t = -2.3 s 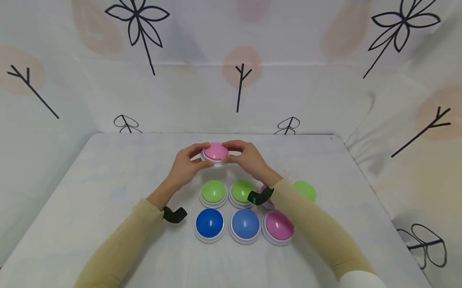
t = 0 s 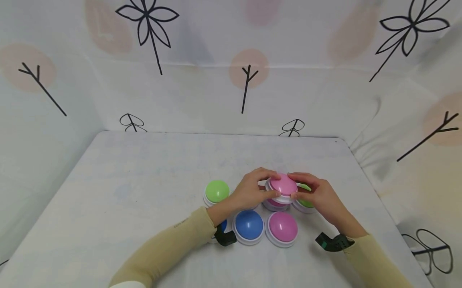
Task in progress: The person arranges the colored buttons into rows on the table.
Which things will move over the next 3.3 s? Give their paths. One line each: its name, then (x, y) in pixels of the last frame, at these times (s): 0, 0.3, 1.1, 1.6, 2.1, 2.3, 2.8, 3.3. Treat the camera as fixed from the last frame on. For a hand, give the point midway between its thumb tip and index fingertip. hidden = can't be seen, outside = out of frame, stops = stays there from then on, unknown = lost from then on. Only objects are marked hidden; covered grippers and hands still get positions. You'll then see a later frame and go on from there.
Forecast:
pink button with white base: (282, 188) (287, 191) (298, 201) (309, 216) (314, 220) (316, 222) (315, 226) (316, 232)
left hand: (288, 187) (292, 192) (298, 202) (304, 214) (308, 221) (308, 223) (307, 228) (309, 220)
right hand: (295, 185) (299, 189) (311, 199) (320, 212) unknown

